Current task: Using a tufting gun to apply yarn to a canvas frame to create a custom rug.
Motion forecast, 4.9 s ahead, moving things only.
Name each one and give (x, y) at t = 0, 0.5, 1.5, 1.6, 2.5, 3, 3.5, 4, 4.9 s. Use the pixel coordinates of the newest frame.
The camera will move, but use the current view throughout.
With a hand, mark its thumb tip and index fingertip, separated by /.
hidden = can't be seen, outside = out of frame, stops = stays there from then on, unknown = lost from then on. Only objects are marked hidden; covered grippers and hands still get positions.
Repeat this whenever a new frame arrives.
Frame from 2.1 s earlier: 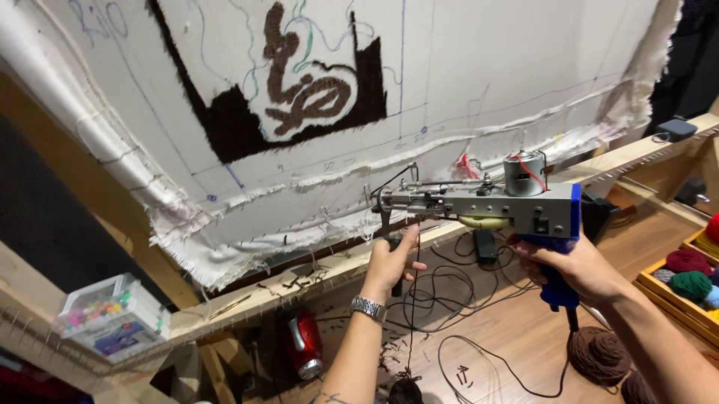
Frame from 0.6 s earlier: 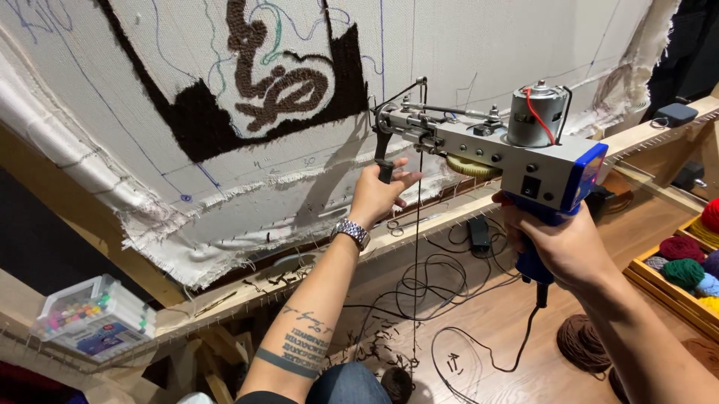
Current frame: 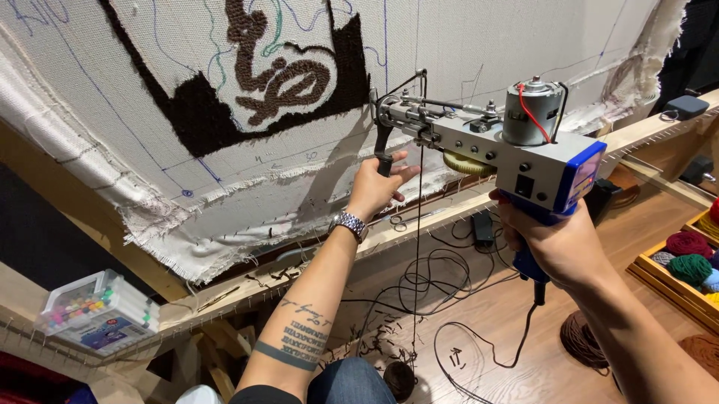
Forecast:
grey and blue tufting gun: (502, 157) (501, 152) (449, 165) (449, 166) (445, 168) (442, 169) (444, 162) (447, 155) (481, 141)
left hand: (405, 178)/(405, 159) (416, 168)/(405, 162) (348, 136)/(337, 150) (346, 135)/(337, 146) (340, 130)/(334, 139) (347, 122)/(324, 126) (338, 123)/(332, 120) (339, 119)/(331, 111) (370, 124)/(357, 142)
right hand: (499, 206)/(501, 198) (497, 204)/(504, 200) (445, 221)/(449, 229) (451, 224)/(454, 232) (424, 218)/(428, 222) (418, 220)/(417, 224) (431, 214)/(428, 220) (432, 206)/(433, 230) (466, 200)/(467, 196)

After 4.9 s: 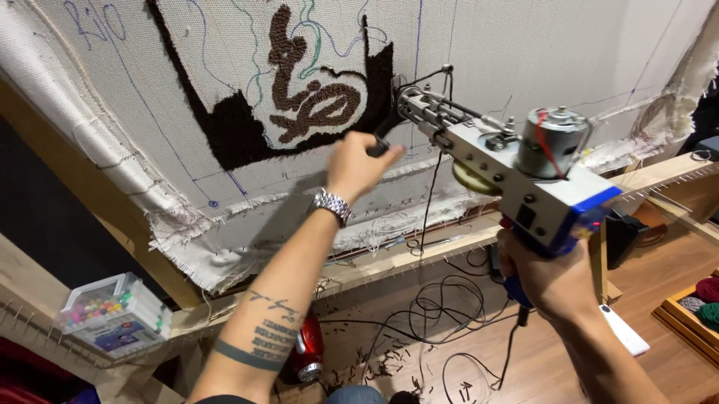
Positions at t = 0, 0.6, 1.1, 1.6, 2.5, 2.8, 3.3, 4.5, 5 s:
grey and blue tufting gun: (516, 175) (584, 175) (660, 156) (580, 193) (549, 193) (535, 191) (552, 197) (536, 198) (486, 197)
left hand: (401, 150)/(386, 166) (488, 183)/(495, 169) (521, 163)/(518, 168) (483, 201)/(485, 202) (469, 211)/(465, 208) (462, 199)/(461, 198) (466, 201)/(465, 200) (461, 199)/(461, 197) (426, 185)/(417, 179)
right hand: (498, 235)/(500, 231) (581, 241)/(567, 212) (644, 244)/(621, 209) (585, 256)/(576, 229) (549, 248)/(538, 235) (535, 248)/(532, 238) (552, 255)/(546, 236) (535, 252)/(525, 234) (491, 259)/(493, 260)

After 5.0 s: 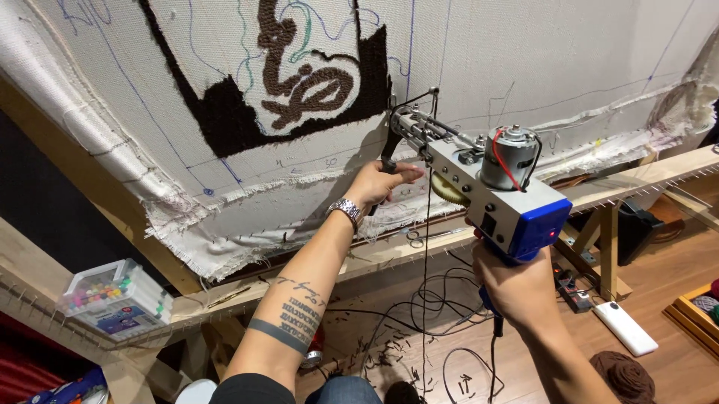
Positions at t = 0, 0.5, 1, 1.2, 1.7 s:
grey and blue tufting gun: (483, 186) (480, 181) (484, 173) (500, 183) (551, 192)
left hand: (422, 173)/(415, 168) (402, 162)/(392, 168) (411, 149)/(405, 156) (418, 159)/(424, 155) (458, 175)/(464, 177)
right hand: (484, 250)/(486, 251) (474, 244)/(485, 225) (474, 239)/(488, 214) (486, 238)/(483, 217) (537, 256)/(528, 225)

